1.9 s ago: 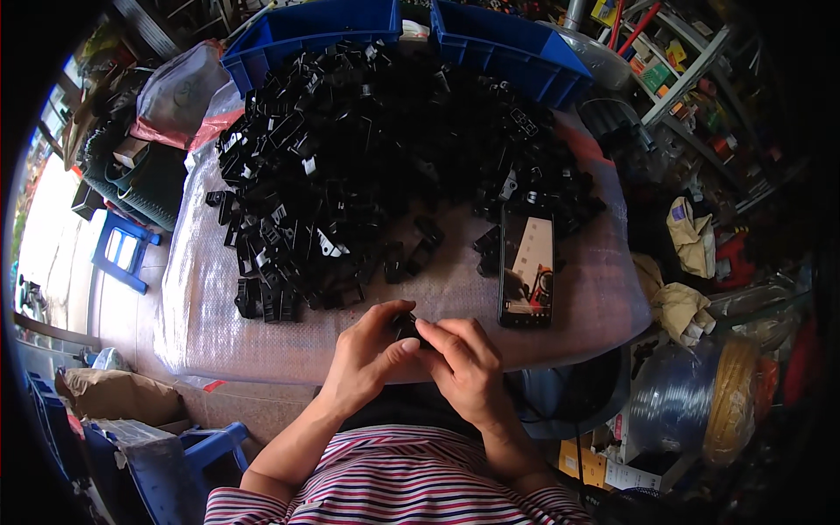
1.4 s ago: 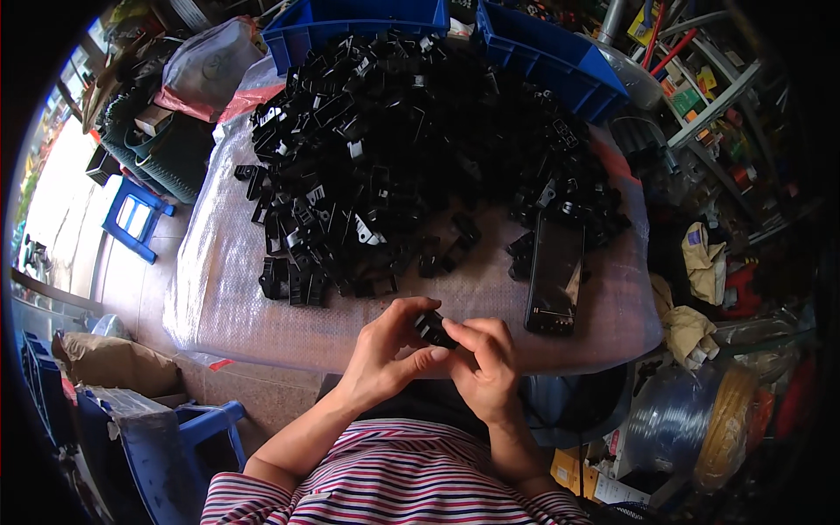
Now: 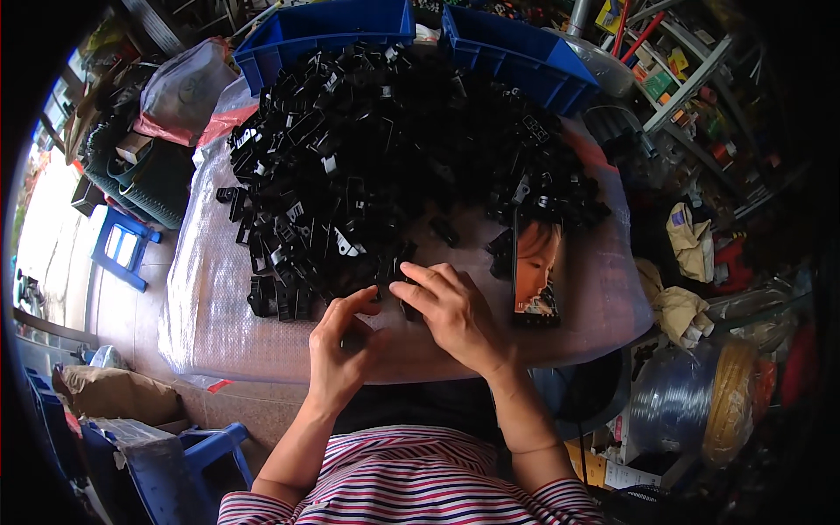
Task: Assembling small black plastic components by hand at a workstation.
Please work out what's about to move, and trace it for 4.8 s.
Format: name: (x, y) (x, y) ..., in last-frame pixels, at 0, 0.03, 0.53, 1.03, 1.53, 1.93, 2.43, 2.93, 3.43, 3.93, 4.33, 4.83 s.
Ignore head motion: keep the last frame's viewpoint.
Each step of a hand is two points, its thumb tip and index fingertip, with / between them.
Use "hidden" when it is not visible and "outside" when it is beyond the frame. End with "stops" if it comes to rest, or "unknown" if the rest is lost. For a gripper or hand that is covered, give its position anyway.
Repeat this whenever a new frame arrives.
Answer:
black plastic frame: (352, 341) (351, 342) (331, 337) (353, 334) (349, 344) (341, 354) (338, 347) (334, 340) (340, 336) (337, 334) hidden hidden
black plastic frame: (411, 306) (409, 307) (376, 322) (390, 321) (381, 329) (380, 335) (338, 314) hidden hidden hidden hidden hidden
small black plastic insert: (444, 231) (444, 231) (433, 269) (418, 319) (394, 327) (389, 335) (346, 312) hidden hidden hidden hidden hidden
black plastic frame: (404, 256) (404, 256) (404, 256) (404, 256) (404, 256) (404, 256) (400, 267) (394, 324) (387, 329) (385, 323) (396, 327) (397, 341)
small black plastic insert: hidden hidden hidden hidden hidden hidden hidden hidden hidden (418, 285) (426, 327) (414, 339)
left hand: (384, 341)/(371, 290) (384, 341)/(371, 290) (382, 337)/(371, 304) (398, 339)/(392, 295) (394, 346)/(393, 307) (383, 343)/(381, 315) (328, 330)/(335, 290) (369, 348)/(370, 299) (368, 342)/(370, 310) (375, 338)/(371, 302) (406, 343)/(394, 309) (405, 350)/(390, 326)
right hand: (425, 302)/(407, 289) (424, 302)/(405, 289) (429, 260)/(431, 237) (433, 325)/(434, 299) (403, 343)/(403, 325) (390, 350)/(391, 323) (419, 276)/(407, 248) (417, 311)/(406, 312) (504, 189)/(509, 179) (431, 295)/(422, 274) (421, 345)/(426, 309) (411, 358)/(408, 324)

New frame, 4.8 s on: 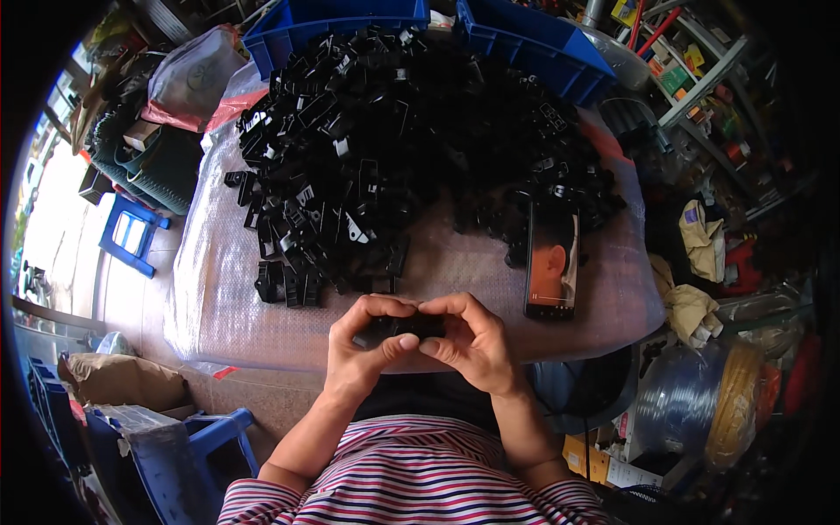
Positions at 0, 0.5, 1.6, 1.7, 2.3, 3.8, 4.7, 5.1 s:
black plastic frame: (409, 327) (265, 203) hidden hidden hidden hidden hidden hidden
black plastic frame: (375, 283) (375, 283) (399, 311) (403, 312) (416, 317) (435, 292) (493, 246) hidden
small black plastic insert: hidden hidden (462, 273) (462, 276) (434, 319) hidden hidden hidden
left hand: (416, 337)/(402, 312) (236, 171)/(270, 156) (401, 329)/(399, 295) (408, 332)/(407, 298) (426, 338)/(424, 306) (479, 306)/(478, 275) (522, 264)/(521, 213) outside
right hand: (422, 345)/(421, 310) (447, 230)/(449, 216) (463, 286)/(468, 257) (464, 293)/(469, 263) (424, 338)/(431, 302) (580, 241)/(585, 220) (581, 245)/(574, 233) (581, 249)/(575, 236)

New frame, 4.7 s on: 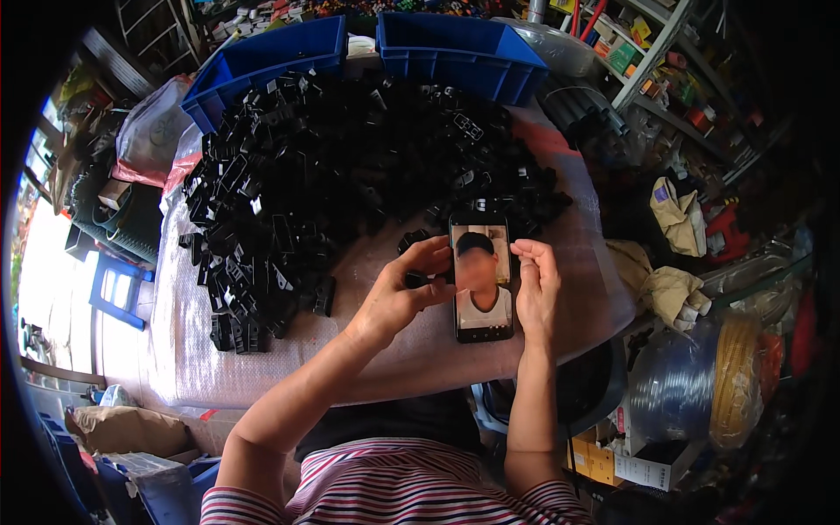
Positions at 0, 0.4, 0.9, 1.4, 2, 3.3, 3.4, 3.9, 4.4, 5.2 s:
black plastic frame: (416, 278) hidden hidden hidden (306, 338) (296, 345) (297, 345) (299, 350) hidden hidden
black plastic frame: (323, 295) (323, 295) (323, 295) (323, 295) (326, 298) (330, 334) (333, 333) (342, 341) (351, 343) (221, 336)
small black plastic insert: hidden hidden hidden hidden hidden (372, 336) (383, 333) (406, 347) (365, 342) hidden
small black plastic insert: hidden hidden hidden hidden hidden (412, 269) (412, 269) (412, 269) (412, 269) (390, 299)
left hand: (450, 291)/(447, 237) outside outside outside (323, 326)/(321, 300) (333, 347)/(319, 297) (334, 352)/(325, 298) (336, 349)/(332, 319) (367, 357)/(357, 326) (256, 334)/(246, 311)
right hand: (526, 256)/(517, 245) (527, 260)/(519, 248) (528, 338)/(521, 330) (505, 311)/(498, 294) (473, 330)/(461, 313) (380, 353)/(370, 328) (388, 350)/(384, 323) (405, 361)/(405, 340) (373, 360)/(367, 339) (400, 308)/(393, 286)

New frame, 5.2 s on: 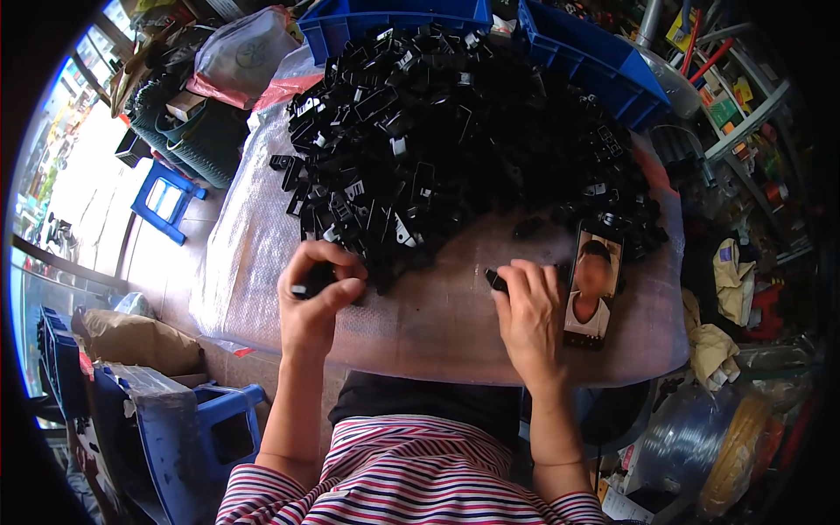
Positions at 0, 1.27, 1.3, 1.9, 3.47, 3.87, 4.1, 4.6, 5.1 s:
small black plastic insert: (497, 281) (524, 330) (523, 332) (510, 312) (494, 322) (469, 305) hidden hidden hidden
black plastic frame: hidden (494, 285) (492, 286) (476, 304) (469, 313) (452, 304) (367, 239) hidden hidden
small black plastic insert: (528, 228) (528, 228) (528, 228) (528, 228) (528, 228) (528, 228) (519, 232) (502, 238) (484, 274)
left hand: (357, 285)/(350, 256) (476, 300)/(506, 276) (477, 300)/(502, 279) (490, 307)/(488, 290) (483, 333)/(477, 294) (454, 306)/(447, 286) (353, 222)/(363, 206) outside (403, 288)/(408, 267)
right hand: (502, 292)/(503, 269) (513, 348)/(529, 320) (512, 348)/(528, 320) (499, 327)/(522, 306) (488, 337)/(500, 315) (464, 324)/(479, 292) (501, 254)/(502, 220) (493, 256)/(495, 228) (479, 288)/(485, 260)

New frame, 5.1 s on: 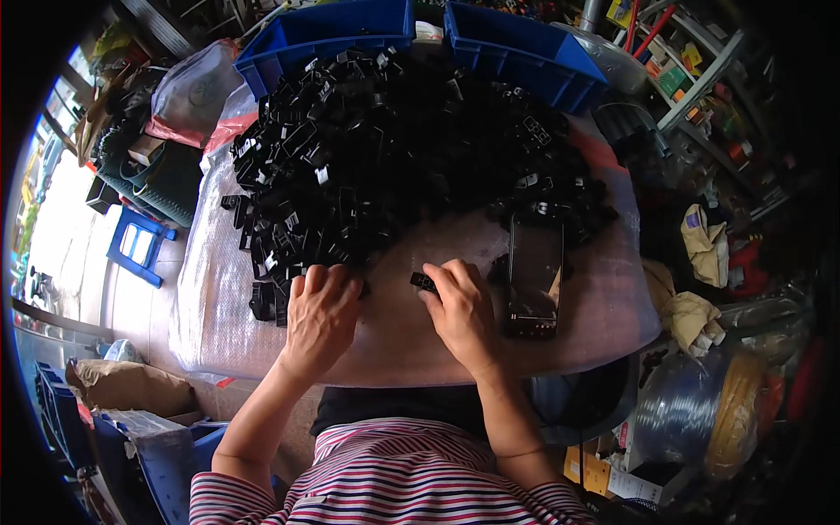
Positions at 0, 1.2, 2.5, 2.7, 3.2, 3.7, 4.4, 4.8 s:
black plastic frame: (358, 286) (415, 320) hidden hidden (351, 332) hidden hidden hidden
small black plastic insert: (424, 281) (433, 324) hidden hidden hidden hidden hidden hidden
small black plastic insert: hidden hidden hidden hidden (441, 257) (443, 326) (447, 316) (433, 320)
black plastic frame: hidden hidden hidden (358, 279) (379, 280) stops
left hand: (353, 304)/(355, 283) (418, 336)/(421, 298) (330, 315)/(347, 292) (346, 325)/(367, 306) (367, 320)/(372, 297) (389, 320)/(399, 293) (411, 339)/(408, 300) (409, 336)/(409, 296)
right hand: (425, 294)/(426, 267) (422, 338)/(429, 303) (405, 301)/(387, 291) (414, 289)/(404, 276) (448, 260)/(443, 244) (442, 341)/(447, 317) (442, 333)/(454, 300) (426, 334)/(441, 302)

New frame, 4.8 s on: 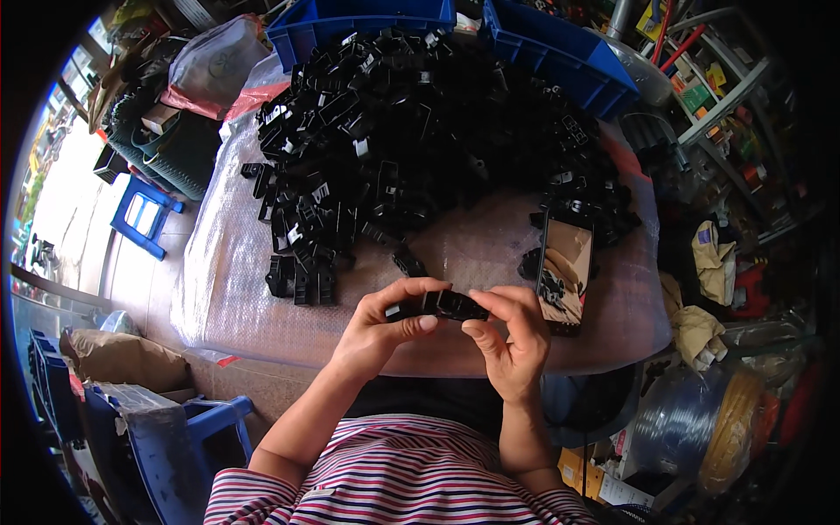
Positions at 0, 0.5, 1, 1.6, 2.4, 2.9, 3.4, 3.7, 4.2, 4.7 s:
black plastic frame: (434, 304) (430, 317) (301, 293) (358, 318) (380, 306) hidden hidden hidden hidden hidden
small black plastic insert: (466, 308) (448, 319) hidden hidden hidden hidden hidden hidden hidden hidden
black plastic frame: hidden hidden (388, 299) (388, 299) (388, 299) (456, 282) (436, 311) (456, 315) (452, 308) (390, 281)
small black plastic insert: hidden hidden hidden hidden (606, 251) (590, 311) (470, 335) (493, 330) (466, 318) (394, 287)
left hand: (439, 324)/(439, 282) (438, 330)/(436, 293) (279, 288)/(304, 265) (370, 331)/(369, 306) (409, 313)/(406, 288) (451, 299)/(448, 280) (436, 322)/(442, 294) (443, 310)/(445, 290) (449, 315)/(440, 282) (366, 260)/(393, 250)
right hand: (457, 323)/(475, 291) (434, 337)/(446, 301) (611, 235)/(615, 216) (636, 285)/(642, 271) (605, 259)/(607, 240) (582, 318)/(600, 295) (470, 348)/(480, 334) (478, 346)/(504, 322) (458, 326)/(483, 308) (581, 264)/(591, 243)

